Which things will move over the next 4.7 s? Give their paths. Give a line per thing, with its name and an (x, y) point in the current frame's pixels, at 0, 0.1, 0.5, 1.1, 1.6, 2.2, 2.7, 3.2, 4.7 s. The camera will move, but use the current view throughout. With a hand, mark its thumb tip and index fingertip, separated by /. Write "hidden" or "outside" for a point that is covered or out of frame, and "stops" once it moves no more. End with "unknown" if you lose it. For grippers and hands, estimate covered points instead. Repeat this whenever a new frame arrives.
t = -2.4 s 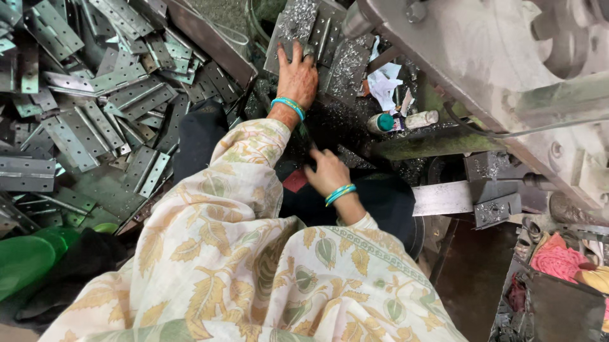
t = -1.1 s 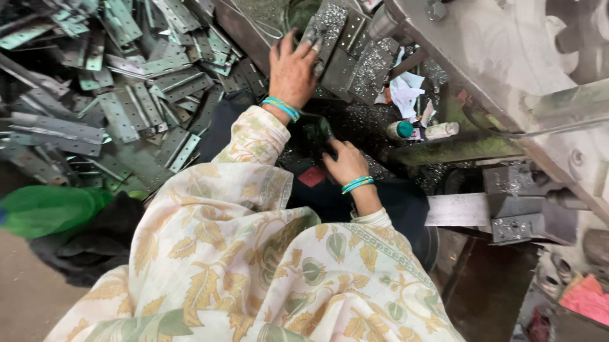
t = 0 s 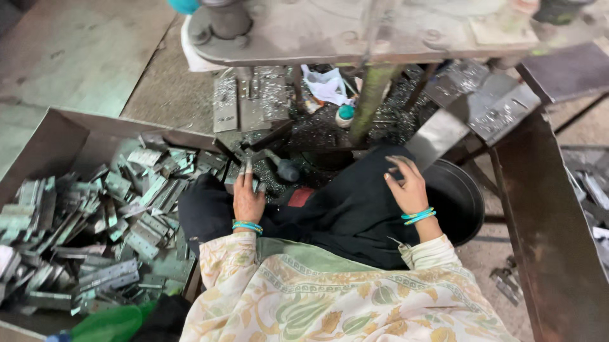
left hand: (261, 189)/(248, 167) (260, 191)/(248, 170) (259, 189)/(250, 173) (254, 189)/(251, 180) (259, 177)/(259, 173) (257, 164)/(258, 153) (264, 170)/(253, 169) (233, 136)/(232, 134) (224, 167)/(214, 159)
right hand: (387, 176)/(388, 158) (393, 175)/(394, 157) (391, 165)/(392, 147) (393, 162)/(393, 146) (381, 170)/(377, 157) (373, 172)/(369, 162) (369, 170)/(364, 162) (362, 171)/(357, 164) (346, 162)/(339, 152)

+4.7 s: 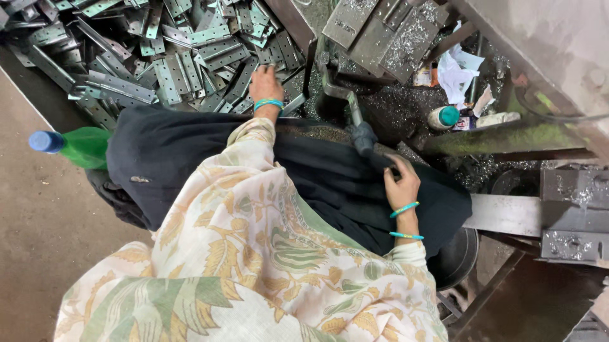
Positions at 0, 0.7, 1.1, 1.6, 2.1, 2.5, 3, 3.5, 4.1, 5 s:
metal crank lever with black grip: (355, 109) (355, 106) (357, 103) (355, 96) (356, 92) (345, 118) (344, 118) (346, 110) (341, 124) (347, 111)
steel hinge with holes: hidden hidden (250, 19) (371, 47) (372, 45) (372, 40) (373, 35) (377, 34) (383, 28) (383, 23)
left hand: (276, 79)/(273, 64) (249, 83)/(242, 61) (251, 55)/(251, 32) (354, 45)/(363, 17) (354, 69)/(356, 57) (355, 63)/(361, 47) (356, 60)/(361, 47) (358, 57)/(365, 43) (363, 47)/(365, 39) (364, 53)/(367, 42)
right hand: (387, 168)/(389, 154) (354, 142)/(360, 117) (343, 143)/(354, 115) (344, 132)/(352, 108) (347, 117)/(352, 106) (335, 150)/(342, 137) (332, 149)/(336, 138) (340, 144)/(344, 136) (332, 149)/(336, 146) (339, 142)/(345, 137)

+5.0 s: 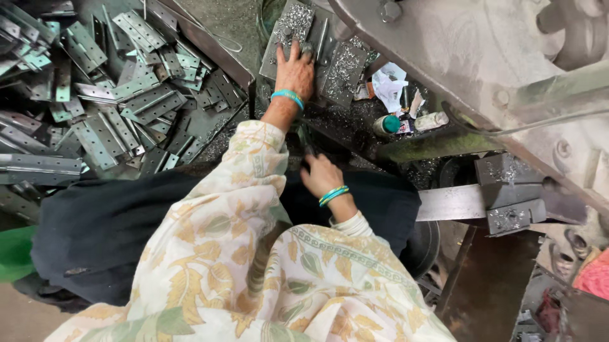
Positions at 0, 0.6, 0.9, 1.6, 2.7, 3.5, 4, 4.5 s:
steel hinge with holes: (322, 43) (306, 77) (309, 84) (307, 64) (315, 60) (315, 60) (316, 48) (318, 47)
left hand: (309, 75)/(309, 63) (288, 99)/(294, 86) (292, 86)/(289, 74) (301, 97)/(299, 83) (301, 85)/(300, 78) (303, 87)/(302, 79) (302, 77)/(301, 68) (303, 75)/(302, 71)
right hand: (303, 171)/(308, 164) (296, 160)/(303, 144) (323, 116)/(335, 92) (312, 113)/(314, 94) (304, 166)/(306, 154) (300, 176)/(302, 169) (299, 173)/(303, 164) (305, 168)/(308, 159)

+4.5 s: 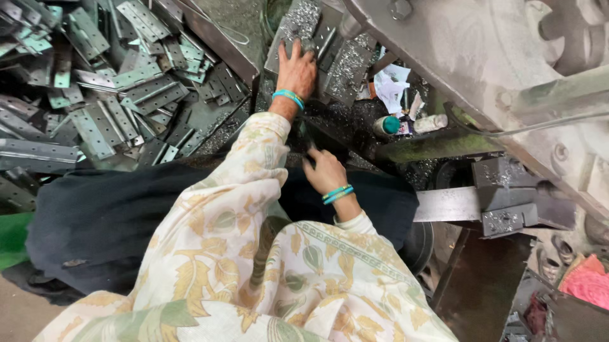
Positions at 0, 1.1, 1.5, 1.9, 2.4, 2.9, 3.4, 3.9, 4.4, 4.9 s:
metal crank lever with black grip: (306, 136) (303, 141) (293, 144) (297, 143) (299, 139) stops
steel hinge with holes: hidden hidden (157, 54) (159, 68) (169, 65) (311, 67) (315, 63) (320, 54) (326, 44) (328, 40)
left hand: (309, 72)/(308, 67) (298, 85)/(306, 62) (186, 87)/(164, 59) (164, 88)/(160, 77) (184, 84)/(162, 68) (313, 102)/(317, 76) (300, 89)/(303, 71) (304, 83)/(307, 69) (305, 71)/(310, 57) (310, 69)/(314, 55)
right hand: (305, 164)/(309, 157) (299, 171)/(306, 160) (293, 171)/(297, 166) (296, 171)/(301, 166) (294, 165)/(299, 160) (298, 161)/(302, 153) (296, 162)/(304, 154) (298, 169)/(303, 162) stops

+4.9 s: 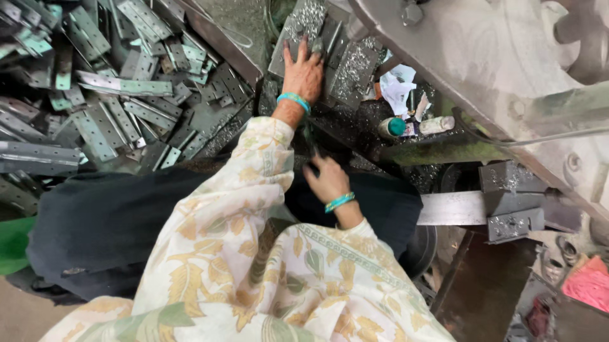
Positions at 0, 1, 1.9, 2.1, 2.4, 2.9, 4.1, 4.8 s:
steel hinge with holes: (333, 40) (311, 83) (315, 80) (315, 69) (320, 67) (321, 62) (319, 60) (324, 42)
left hand: (316, 69)/(319, 55) (296, 110)/(300, 92) (288, 75)/(287, 44) (306, 95)/(303, 76) (307, 90)/(309, 76) (308, 89)/(307, 79) (307, 85)/(306, 72) (311, 66)/(310, 60)
right hand: (304, 171)/(310, 161) (300, 164)/(307, 158) (329, 99)/(333, 89) (313, 103)/(313, 87) (310, 162)/(316, 144) (306, 172)/(310, 162) (300, 177)/(304, 168) (305, 169)/(309, 161)

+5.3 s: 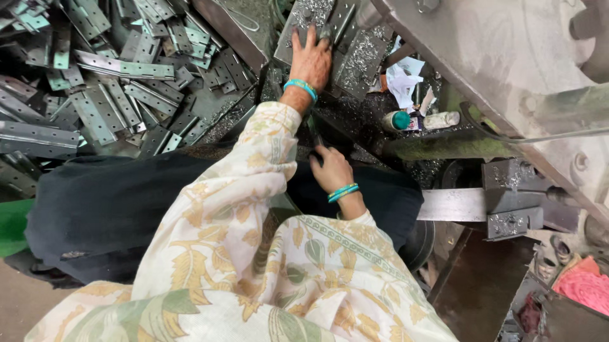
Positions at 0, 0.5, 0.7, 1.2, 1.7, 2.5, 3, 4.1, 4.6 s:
steel hinge with holes: hidden hidden hidden (137, 54) (142, 60) (301, 65) (322, 66) (328, 51) (334, 42)
left hand: (324, 60)/(325, 49) (313, 68)/(317, 50) (255, 84)/(257, 55) (162, 76)/(161, 57) (164, 92)/(164, 64) (283, 77)/(311, 43) (297, 102)/(315, 81) (314, 72)/(317, 63) (316, 64)/(317, 57)
right hand: (312, 162)/(317, 152) (305, 171)/(311, 160) (306, 164)/(310, 158) (306, 171)/(309, 164) (307, 170)/(311, 163) (305, 167)/(309, 157) stops

